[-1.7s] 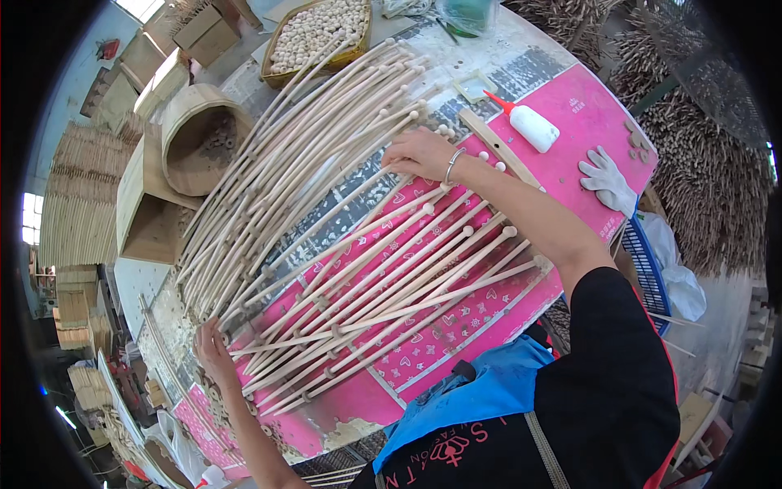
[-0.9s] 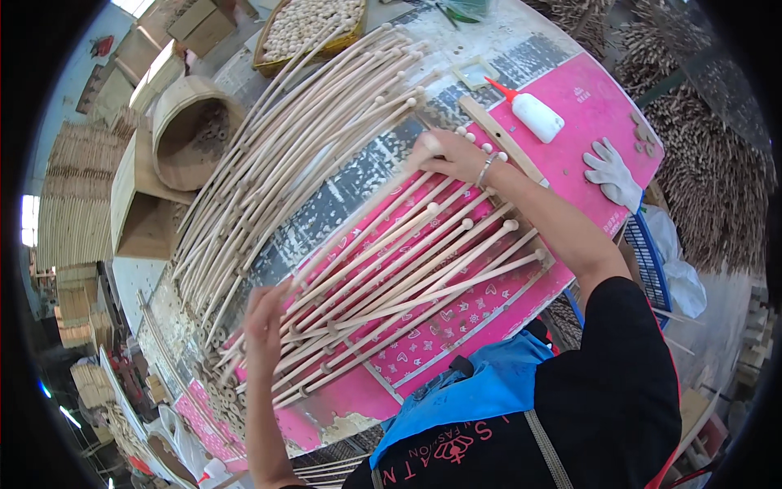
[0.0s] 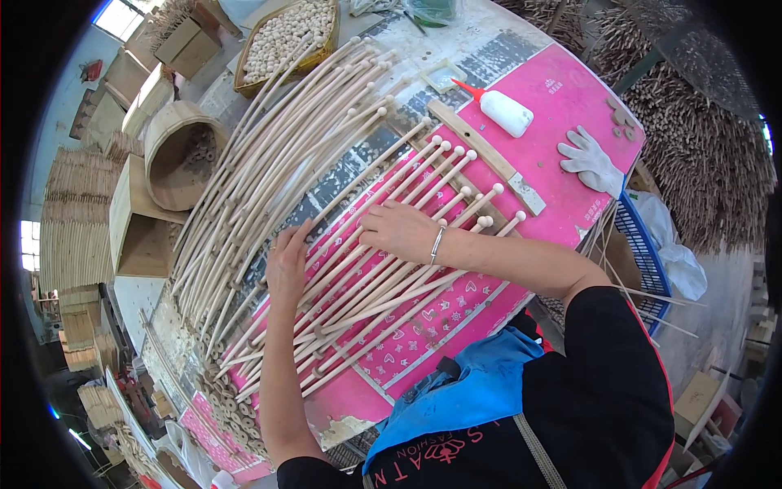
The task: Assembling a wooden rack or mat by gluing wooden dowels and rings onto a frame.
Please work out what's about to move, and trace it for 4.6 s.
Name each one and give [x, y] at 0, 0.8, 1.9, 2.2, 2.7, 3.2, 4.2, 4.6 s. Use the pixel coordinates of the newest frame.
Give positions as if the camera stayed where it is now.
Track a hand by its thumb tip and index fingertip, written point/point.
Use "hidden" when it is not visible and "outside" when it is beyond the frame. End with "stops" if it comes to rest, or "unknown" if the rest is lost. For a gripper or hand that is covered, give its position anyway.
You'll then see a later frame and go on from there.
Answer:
ball-tipped wooden dowel with ring: [413, 313] [413, 313] [433, 331] [430, 313] [445, 313] stops
ball-tipped wooden dowel with ring: [318, 219] [294, 239] [310, 215] stops
left hand: [302, 247]/[306, 220] [283, 264]/[277, 240] [388, 292]/[389, 261] [400, 294]/[414, 263] [426, 286]/[443, 252] [424, 279]/[434, 250] [440, 227]/[447, 210] [356, 250]/[355, 231]
right hand: [377, 246]/[369, 242] [386, 155]/[380, 153] [463, 302]/[455, 300] [477, 277]/[468, 273] [487, 267]/[479, 260] [464, 214]/[457, 209] [470, 179]/[468, 174] [454, 194]/[454, 191]

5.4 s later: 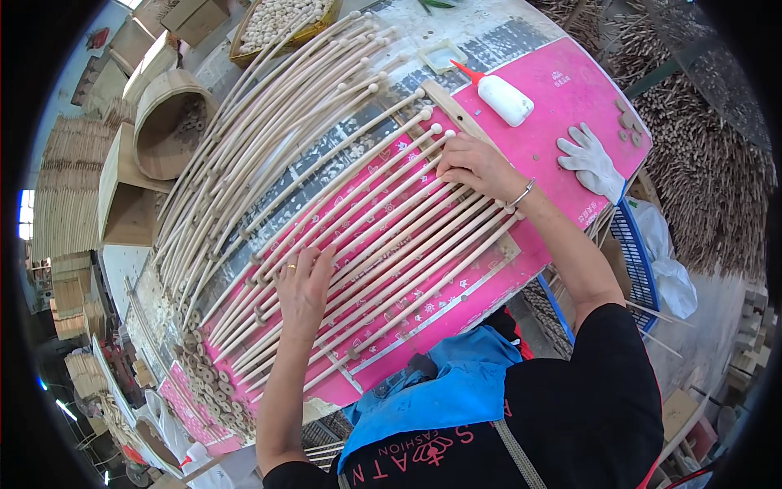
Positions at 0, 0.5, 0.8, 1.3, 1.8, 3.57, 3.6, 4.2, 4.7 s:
ball-tipped wooden dowel with ring: [287, 193] [287, 193] [287, 193] [287, 193] [300, 178] hidden hidden hidden hidden
ball-tipped wooden dowel with ring: [303, 210] [303, 210] [303, 210] [312, 204] [314, 186] hidden hidden hidden hidden
ball-tipped wooden dowel with ring: [313, 224] [313, 224] [325, 214] [319, 209] [321, 196] hidden hidden hidden hidden
ball-tipped wooden dowel with ring: hidden hidden hidden hidden hidden hidden hidden [272, 186] [292, 172]
left hand: [330, 270]/[331, 249] [351, 251]/[361, 234] [332, 232]/[337, 212] [309, 227]/[313, 201] [312, 207]/[306, 181] [302, 224]/[299, 204] [302, 224]/[298, 204] [236, 183]/[239, 156] [223, 230]/[228, 203]
right hand: [443, 178]/[443, 174] [463, 160]/[463, 157] [437, 139]/[429, 132] [446, 124]/[440, 122] [445, 133]/[436, 135] [356, 105]/[341, 95] [359, 103]/[344, 93] [332, 141]/[317, 137] [387, 169]/[377, 161]

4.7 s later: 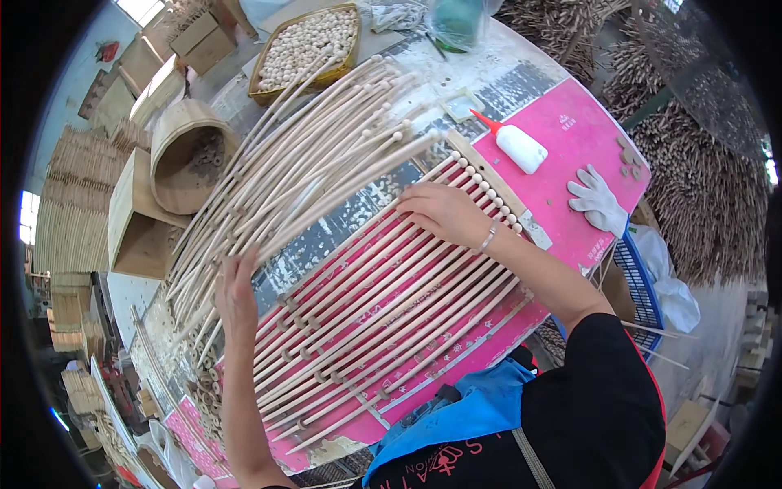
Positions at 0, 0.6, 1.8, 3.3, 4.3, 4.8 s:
ball-tipped wooden dowel with ring: [415, 370] [415, 370] [415, 370] [415, 370] [415, 370] [443, 363]
ball-tipped wooden dowel with ring: [312, 216] [306, 244] [316, 232] [334, 245] stops
ball-tipped wooden dowel with ring: hidden hidden hidden [268, 215] [295, 262] [289, 224]
left hand: [246, 273]/[252, 247] [277, 274]/[284, 251] [287, 258]/[298, 238] [230, 238]/[234, 224] [255, 340]/[253, 322] [258, 250]/[261, 230]
right hand: [411, 218]/[401, 209] [477, 208]/[469, 202] [409, 183]/[403, 183] [485, 173]/[475, 160] [521, 237]/[521, 235] [515, 240]/[515, 234]

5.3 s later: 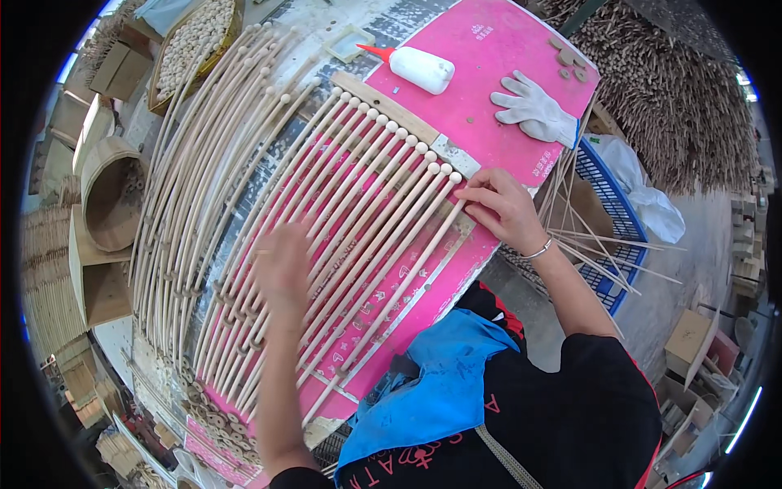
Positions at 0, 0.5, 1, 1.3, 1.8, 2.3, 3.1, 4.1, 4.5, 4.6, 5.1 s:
white glue bottle with red nozzle: [419, 68] [419, 68] [419, 68] [419, 68] [415, 66] [386, 97] [360, 107] [371, 114] [371, 118] [376, 119] [383, 126]
ball-tipped wooden dowel with ring: [389, 306] [390, 296] [391, 280] [377, 322] stops
left hand: [294, 241]/[296, 216] [376, 248]/[384, 220] [379, 249]/[387, 220] [393, 274]/[380, 237] [313, 249]/[276, 228] [287, 213]/[261, 192] unknown
right hand: [472, 209]/[461, 195] [463, 202]/[441, 184] [461, 205]/[451, 197] [463, 126]/[463, 95] [411, 84]/[429, 53] [401, 118]/[395, 77] [384, 120]/[363, 89] [393, 127]/[373, 96] [396, 131]/[374, 100] [398, 132]/[378, 100] [405, 139]/[384, 108]

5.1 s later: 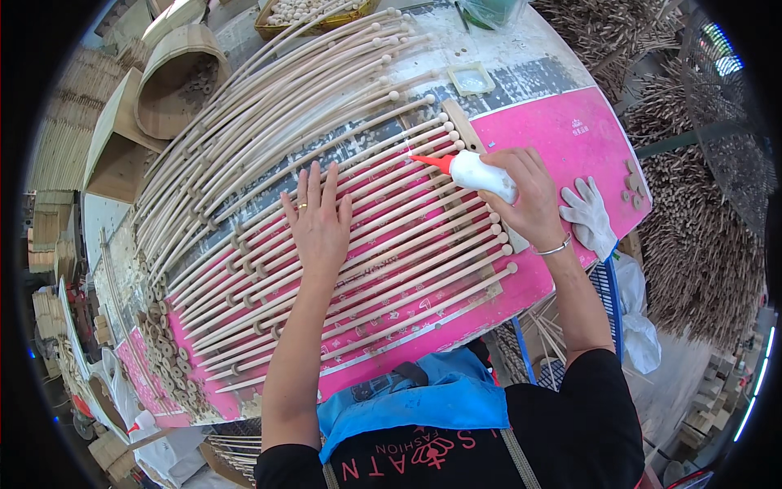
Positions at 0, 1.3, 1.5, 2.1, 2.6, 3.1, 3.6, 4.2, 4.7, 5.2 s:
white glue bottle with red nozzle: [479, 175] [491, 200] [496, 205] [503, 217] [500, 227] [503, 238] [508, 249] [512, 261] [516, 272] [519, 284]
right hand: [487, 194]/[487, 160] [498, 219]/[501, 184] [501, 222]/[506, 189] [508, 235]/[514, 201] [503, 244]/[510, 211] [507, 254]/[516, 223] [510, 266]/[520, 235] [513, 278]/[524, 247] [513, 289]/[528, 260] [517, 300]/[531, 270]

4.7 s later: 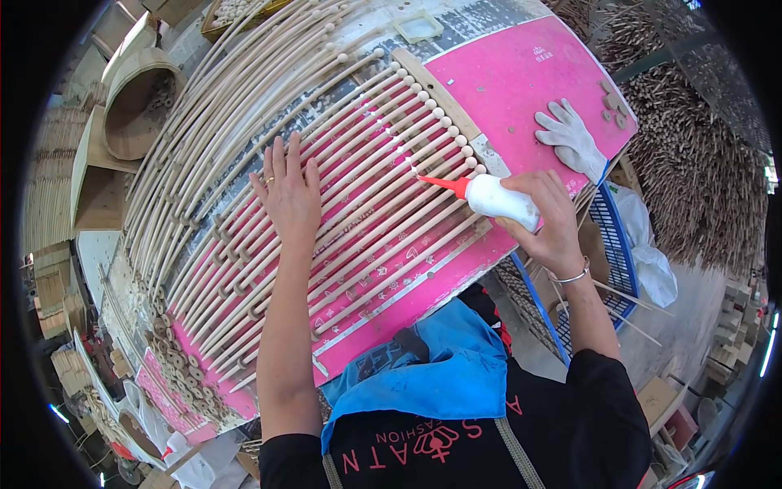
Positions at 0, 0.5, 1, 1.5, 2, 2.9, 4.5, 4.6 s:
white glue bottle with red nozzle: [497, 199] [504, 215] [513, 228] [514, 239] [523, 253] [540, 274] [431, 113] [431, 113]
ball-tipped wooden dowel with ring: [369, 296] [369, 296] [369, 296] [369, 296] [369, 296] [369, 296] [329, 340] [328, 345]
right hand: [501, 222]/[510, 186] [508, 232]/[515, 195] [513, 242]/[519, 207] [513, 251]/[520, 217] [518, 265]/[529, 232] [530, 283]/[542, 251] [369, 351]/[355, 334] [366, 351]/[353, 332]

